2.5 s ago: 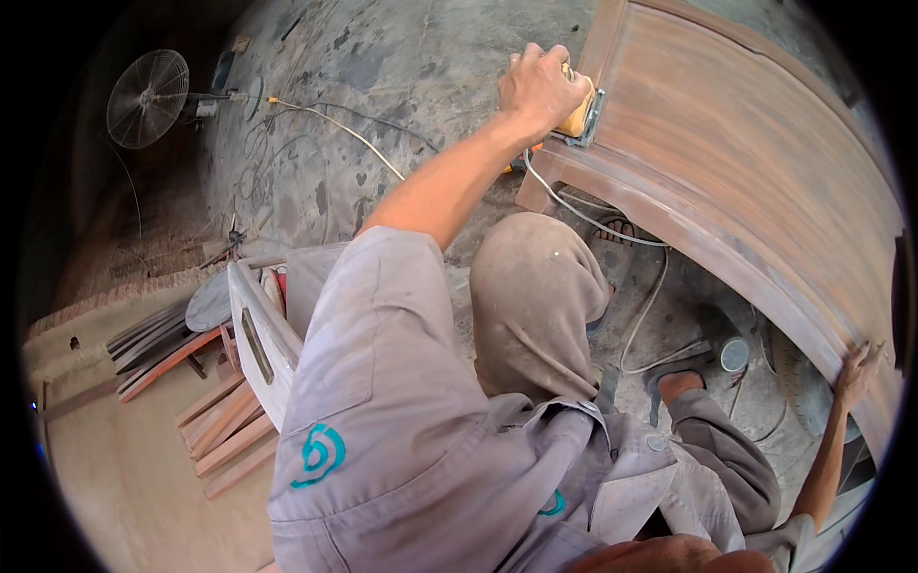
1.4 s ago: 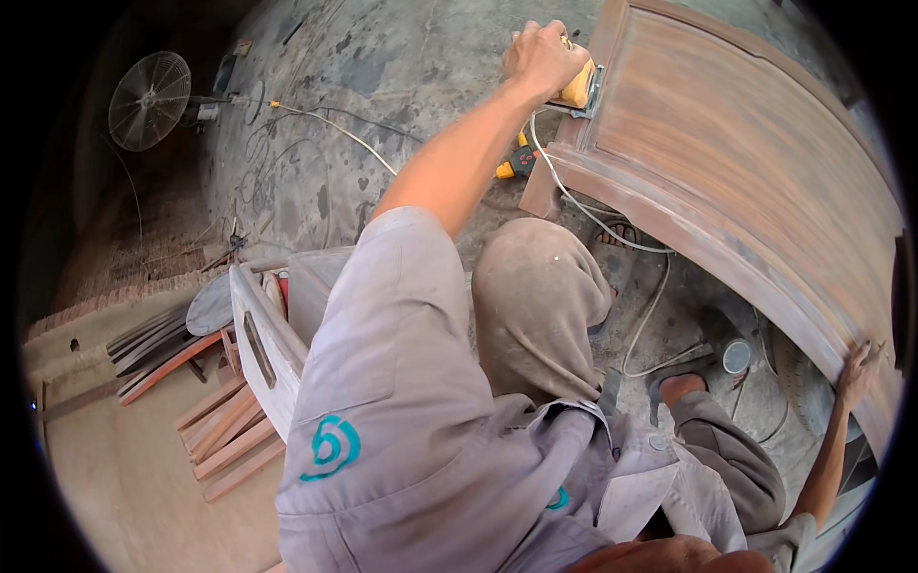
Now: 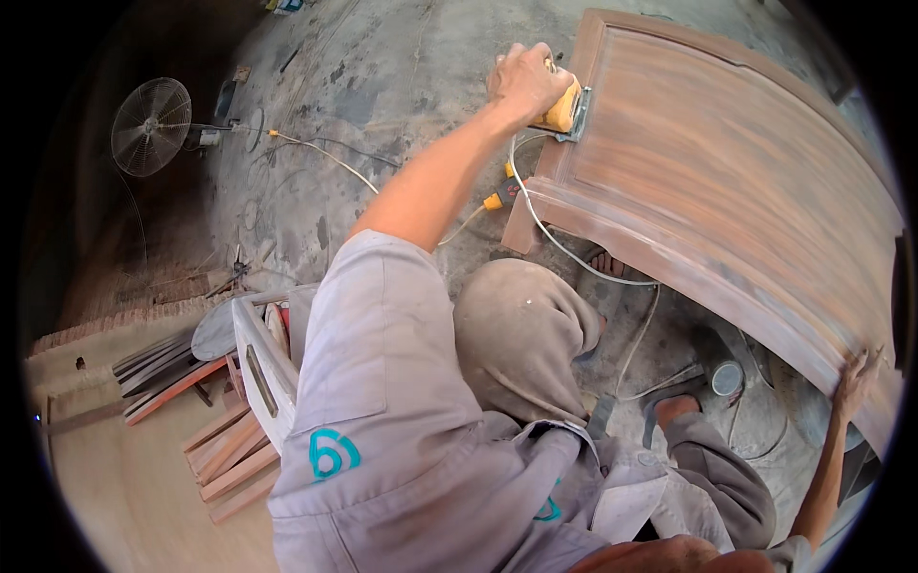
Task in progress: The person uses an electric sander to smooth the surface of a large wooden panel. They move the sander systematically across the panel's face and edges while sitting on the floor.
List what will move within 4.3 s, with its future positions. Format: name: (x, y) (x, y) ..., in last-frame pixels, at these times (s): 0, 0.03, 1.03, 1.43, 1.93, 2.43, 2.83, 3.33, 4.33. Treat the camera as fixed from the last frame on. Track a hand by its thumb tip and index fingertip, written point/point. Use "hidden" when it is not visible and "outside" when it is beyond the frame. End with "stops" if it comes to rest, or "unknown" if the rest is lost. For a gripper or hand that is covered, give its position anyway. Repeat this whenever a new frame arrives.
yellow electric sander: (562, 106) (558, 112) (577, 37) (555, 109) (570, 33) (557, 34) (510, 126) outside (758, 46)
left hand: (565, 75)/(548, 62) (562, 80)/(545, 68) (582, 7)/outside (555, 75)/(541, 67) (577, 1)/outside (545, 6)/(542, 16) (492, 89)/(492, 93) outside (786, 34)/(766, 13)

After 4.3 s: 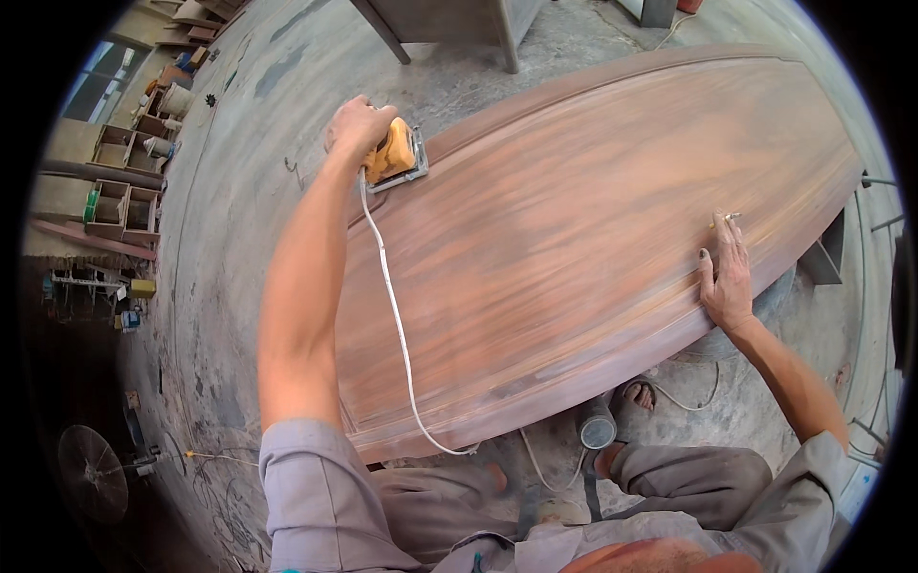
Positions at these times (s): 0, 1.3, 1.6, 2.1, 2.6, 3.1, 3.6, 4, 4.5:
yellow electric sander: (390, 152) (438, 274) (467, 278) (492, 309) (416, 293) (321, 262) (295, 271) (331, 389) (313, 331)
cigarette in yellow holder: (727, 218) outside outside (536, 540) stops
left hand: (394, 110)/(375, 107) (419, 211)/(405, 207) (473, 220)/(460, 212) (471, 270)/(469, 253) (338, 406)/(334, 401) (345, 416)/(358, 423) stops
right hand: (710, 255)/(720, 213) outside outside (474, 389)/(460, 312) (411, 292)/(386, 244) (305, 258)/(277, 230) (275, 276)/(264, 252) (316, 378)/(281, 366) (294, 322)/(263, 315)

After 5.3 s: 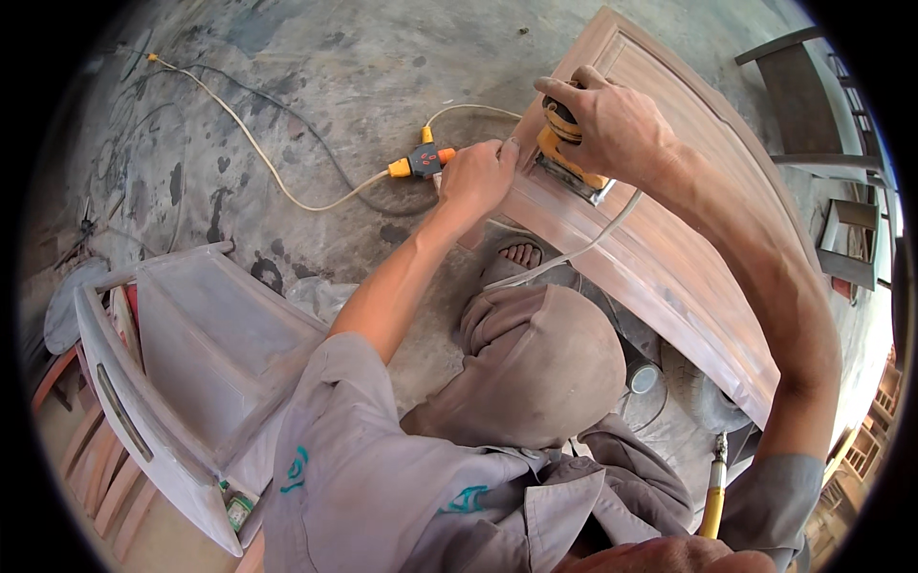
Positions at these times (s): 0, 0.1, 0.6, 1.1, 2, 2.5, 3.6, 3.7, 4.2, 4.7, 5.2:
yellow electric sander: (572, 155) (579, 146) (588, 138) (626, 114) (630, 151) (709, 257) (678, 239) (703, 266) (659, 214) (749, 336) (749, 331)
left hand: (515, 143)/(505, 157) (516, 143)/(506, 158) (518, 144)/(506, 163) (520, 142)/(506, 159) (540, 159)/(499, 153) (535, 159)/(498, 152) (526, 150)/(498, 145) (526, 150)/(499, 146) (524, 149)/(497, 145) (519, 146)/(494, 140) (508, 140)/(483, 137)
right hand: (572, 134)/(552, 79) (576, 125)/(556, 71) (580, 109)/(564, 61) (629, 100)/(643, 65) (640, 131)/(659, 109) (721, 243)/(740, 231) (694, 226)/(721, 218) (719, 254)/(743, 252) (668, 209)/(695, 199) (764, 330)/(779, 333) (762, 324)/(776, 327)

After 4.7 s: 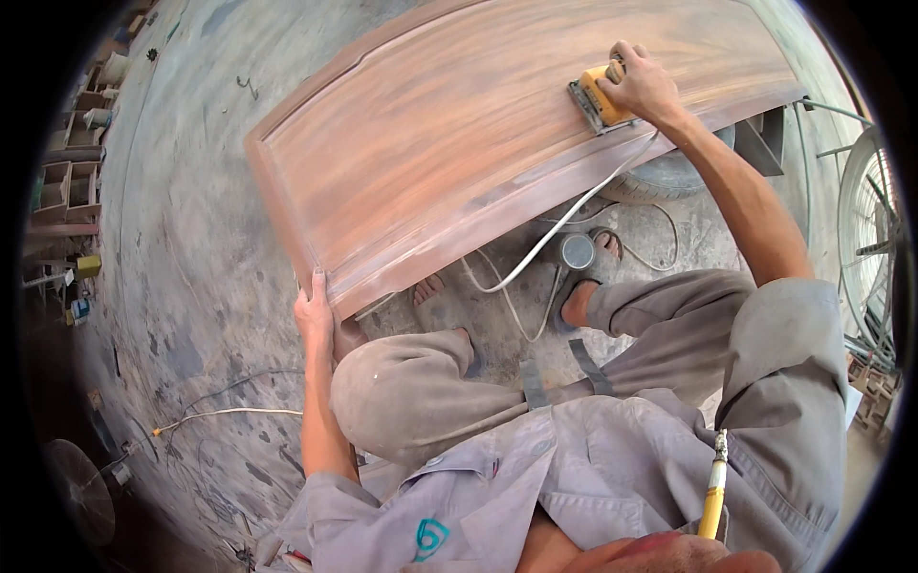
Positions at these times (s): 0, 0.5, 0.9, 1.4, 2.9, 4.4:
yellow electric sander: (604, 97) (598, 95) (644, 83) (630, 86) (538, 117) (516, 113)
left hand: (319, 270)/(319, 276) (313, 274)/(315, 281) (311, 274)/(310, 284) (306, 278)/(307, 288) (319, 267)/(315, 274) (383, 299)/(365, 273)
right hand: (603, 76)/(616, 56) (594, 75)/(609, 57) (643, 63)/(652, 47) (634, 65)/(643, 48) (531, 89)/(538, 64) (504, 93)/(513, 66)

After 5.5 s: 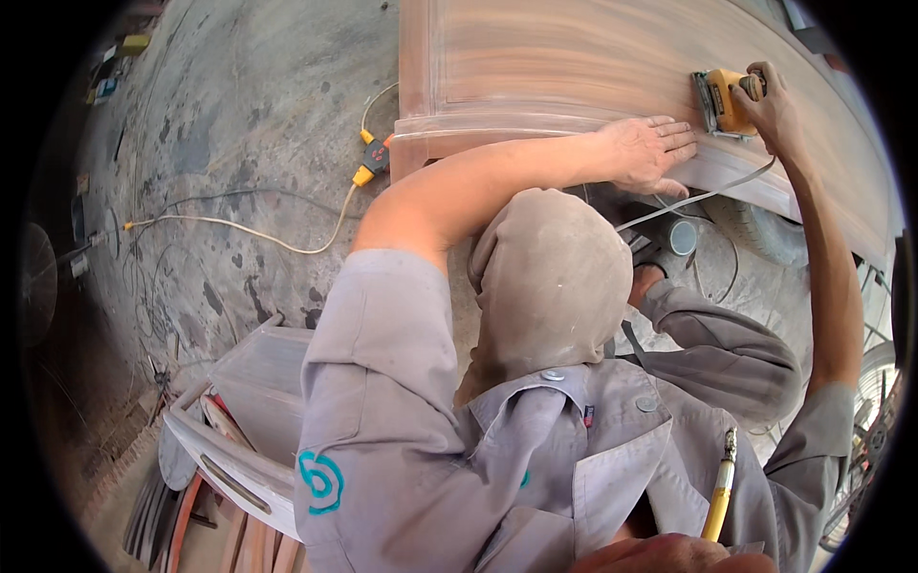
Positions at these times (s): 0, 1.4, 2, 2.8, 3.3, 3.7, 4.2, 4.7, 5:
yellow electric sander: (727, 102) (746, 121) (524, 75) (481, 85) (491, 78) (495, 77) (488, 44) (373, 66) (384, 102)
left hand: (680, 195)/(692, 143) (404, 102)/(386, 98) (393, 98)/(403, 112) (397, 98)/(407, 109) (398, 98)/(406, 109) (398, 99)/(405, 109) (505, 9)/outside (390, 44)/(348, 19) (405, 84)/(367, 46)
right hand: (739, 82)/(751, 68) (761, 106)/(770, 94) (525, 57)/(512, 32) (481, 70)/(459, 46) (493, 64)/(471, 39) (498, 66)/(477, 38) (487, 46)/outside (752, 134)/(768, 126) (752, 131)/(766, 123)

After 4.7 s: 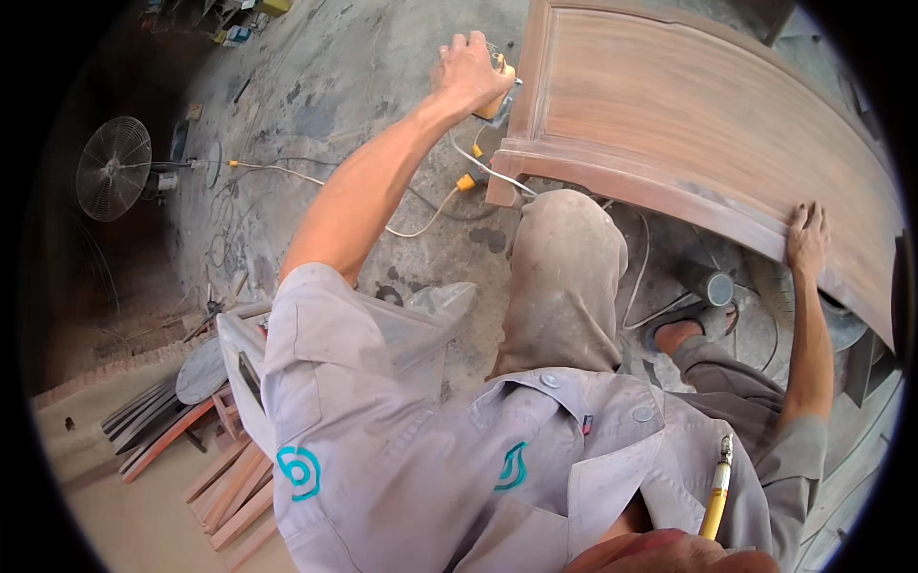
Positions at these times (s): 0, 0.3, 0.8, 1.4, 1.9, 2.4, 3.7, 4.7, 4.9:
yellow electric sander: (493, 92) (497, 120) (514, 120) (521, 118) (521, 65) (517, 73) (492, 46) (513, 116) (513, 121)
left hand: (509, 78)/(480, 50) (515, 111)/(492, 75) (529, 115)/(520, 87) (545, 103)/(545, 95) (546, 54)/(548, 44) (547, 71)/(553, 60) (515, 32)/(511, 25) (521, 95)/(503, 67) (524, 102)/(505, 70)

